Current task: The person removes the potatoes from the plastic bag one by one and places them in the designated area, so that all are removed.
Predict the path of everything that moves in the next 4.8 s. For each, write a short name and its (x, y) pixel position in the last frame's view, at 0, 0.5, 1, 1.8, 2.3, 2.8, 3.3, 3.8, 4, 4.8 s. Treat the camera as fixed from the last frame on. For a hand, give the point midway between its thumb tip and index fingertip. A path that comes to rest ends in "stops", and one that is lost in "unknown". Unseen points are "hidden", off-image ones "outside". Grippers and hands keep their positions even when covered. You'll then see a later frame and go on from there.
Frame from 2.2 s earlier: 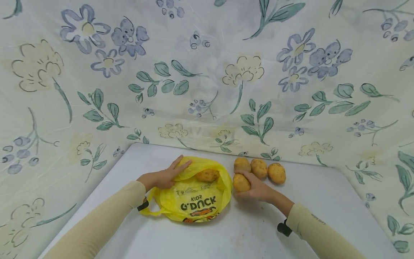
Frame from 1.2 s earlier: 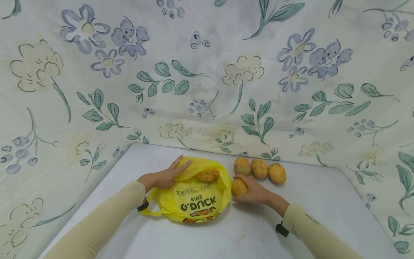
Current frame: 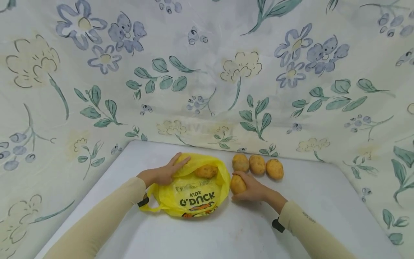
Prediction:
right hand: (221, 183) (222, 183) (222, 182) (222, 169) (209, 171) (195, 175) (189, 180) unknown

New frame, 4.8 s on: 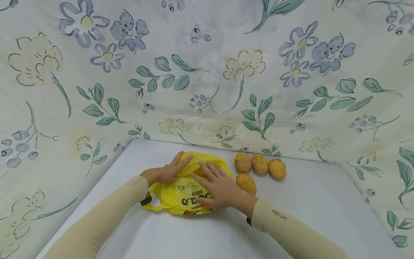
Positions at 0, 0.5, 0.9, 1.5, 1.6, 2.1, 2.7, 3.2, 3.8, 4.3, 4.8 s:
speckled yellow potato: (205, 172) (205, 172) (205, 172) (205, 172) (205, 172) (209, 170) (211, 169) (212, 168) (210, 169) (203, 176) (201, 186)
right hand: (184, 185) (189, 185) (190, 184) (193, 178) (195, 178) (197, 175) (201, 171) (200, 169) (198, 168) (190, 174) (190, 184)

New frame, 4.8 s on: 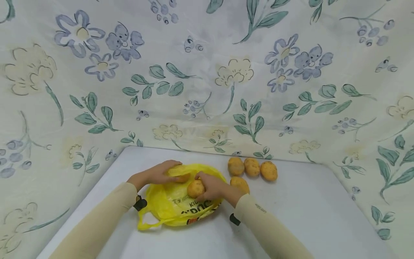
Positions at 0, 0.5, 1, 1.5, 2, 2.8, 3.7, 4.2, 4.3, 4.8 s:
speckled yellow potato: (196, 189) (197, 189) (201, 182) (211, 172) (234, 165) (256, 169) (261, 182) (259, 186) stops
left hand: (171, 169) (168, 164) (169, 167) (160, 166) (168, 169) (166, 178) (162, 182) (162, 186) (163, 186) (164, 188)
right hand: (185, 189) (183, 189) (187, 180) (196, 170) (217, 164) (242, 168) (245, 179) (244, 184) stops

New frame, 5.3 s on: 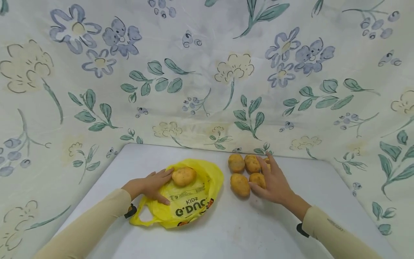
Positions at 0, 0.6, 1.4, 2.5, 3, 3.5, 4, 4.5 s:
smooth oblong yellow potato: (184, 176) (184, 176) (181, 179) (181, 182) (181, 188) (208, 181) (265, 165) (285, 176)
right hand: (242, 169) (190, 173) (167, 182) (169, 181) (167, 188) (190, 179) (249, 161) (268, 172)

